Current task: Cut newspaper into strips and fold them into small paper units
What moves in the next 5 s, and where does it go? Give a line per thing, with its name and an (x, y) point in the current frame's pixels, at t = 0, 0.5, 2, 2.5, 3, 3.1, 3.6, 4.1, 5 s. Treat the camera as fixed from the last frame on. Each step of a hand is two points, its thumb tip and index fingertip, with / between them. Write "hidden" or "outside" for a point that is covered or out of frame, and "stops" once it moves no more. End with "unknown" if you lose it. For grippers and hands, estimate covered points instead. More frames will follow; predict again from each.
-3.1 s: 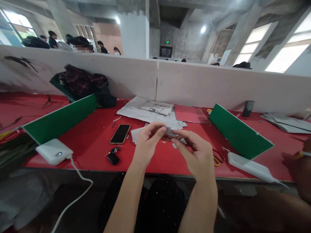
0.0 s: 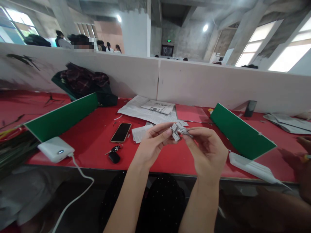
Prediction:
left hand: (172, 130)/(174, 123) (171, 130)/(174, 123) (175, 131)/(177, 122) (174, 132)/(177, 123) (173, 132)/(177, 122) (174, 133)/(178, 123) (175, 133)/(178, 124) (175, 133)/(181, 126) (171, 131)/(175, 126)
right hand: (187, 136)/(191, 132) (186, 136)/(191, 132) (187, 135)/(189, 132) (187, 134)/(187, 131) (186, 134)/(185, 130) (185, 133)/(185, 131) (183, 134)/(183, 127) (182, 134)/(184, 131) (179, 133)/(180, 130)

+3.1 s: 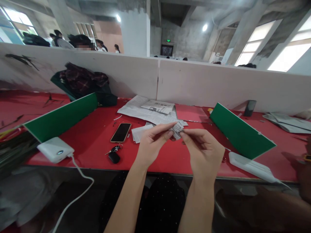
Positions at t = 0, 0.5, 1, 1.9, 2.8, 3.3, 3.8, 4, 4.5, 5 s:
right hand: (185, 133)/(185, 130) (183, 134)/(182, 127) (182, 133)/(184, 131) (179, 133)/(180, 130) stops

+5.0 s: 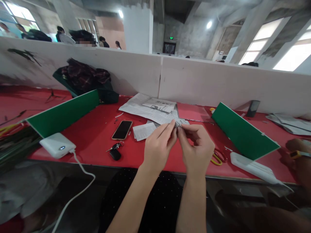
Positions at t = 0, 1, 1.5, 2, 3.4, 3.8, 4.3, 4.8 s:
small folded newspaper unit: (177, 127) (176, 129) (174, 128) (177, 128) (167, 125) (169, 125) (171, 125) (182, 135)
left hand: (175, 132)/(179, 121) (172, 132)/(176, 122) (171, 132)/(175, 123) (175, 133)/(179, 123) (163, 123)/(160, 115) (166, 125)/(165, 117) (169, 125)/(167, 118) (174, 138)/(181, 134)
right hand: (181, 129)/(181, 127) (180, 131)/(185, 123) (179, 131)/(185, 123) (181, 131)/(188, 128) (175, 129)/(183, 127) (178, 129)/(190, 136) (180, 129)/(192, 141) (181, 136)/(192, 136)

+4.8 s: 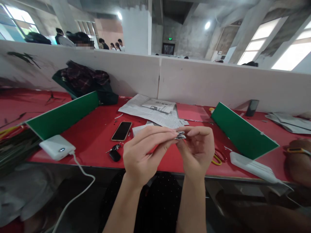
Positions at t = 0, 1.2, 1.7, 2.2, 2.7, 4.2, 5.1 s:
small folded newspaper unit: (180, 135) (168, 141) (166, 141) (166, 138) (167, 133) (170, 134) (163, 133)
left hand: (171, 139)/(178, 135) (168, 142)/(171, 131) (168, 138)/(173, 129) (166, 137)/(169, 129) (165, 133)/(170, 124) (168, 131)/(173, 126) (159, 131)/(164, 130)
right hand: (179, 137)/(190, 136) (172, 149)/(183, 126) (169, 151)/(179, 125) (167, 148)/(172, 130) (170, 139)/(174, 129) (177, 133)/(174, 132) (167, 137)/(164, 132)

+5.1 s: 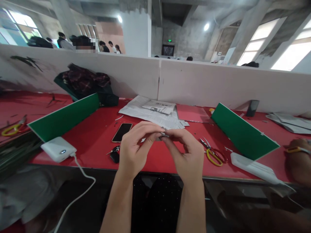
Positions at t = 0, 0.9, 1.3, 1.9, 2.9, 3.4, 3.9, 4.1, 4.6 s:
left hand: (159, 133)/(164, 132) (163, 138)/(165, 132) (159, 135)/(163, 133) (165, 136)/(163, 128) (164, 134)/(161, 124) (163, 131)/(163, 129) (167, 133)/(164, 129) (168, 135)/(165, 129) (162, 132)/(161, 125)
right hand: (167, 139)/(165, 134) (173, 137)/(165, 134) (171, 136)/(162, 136) (171, 133)/(169, 131) (167, 141)/(173, 121) (168, 140)/(167, 129) (170, 139)/(170, 133) (173, 138)/(172, 134) (169, 133)/(168, 128)

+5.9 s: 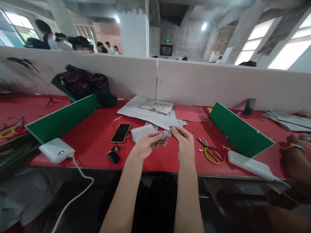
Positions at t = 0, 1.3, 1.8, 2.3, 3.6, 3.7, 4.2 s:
small folded newspaper unit: (166, 135) (161, 131) (160, 132) (152, 132) (138, 149) (136, 147) hidden
cut newspaper strips: (141, 133) (141, 133) (141, 133) (141, 133) (140, 132) (140, 132) (155, 132)
left hand: (164, 134)/(166, 134) (163, 131)/(164, 130) (162, 133)/(161, 132) (157, 131)/(154, 130) (134, 149)/(141, 150) (131, 147)/(138, 147) (143, 133)/(137, 124)
right hand: (172, 128)/(171, 127) (165, 134)/(162, 135) (164, 135)/(161, 136) (169, 143)/(161, 140) (149, 133)/(155, 132) (149, 133)/(154, 132) (170, 124)/(169, 125)

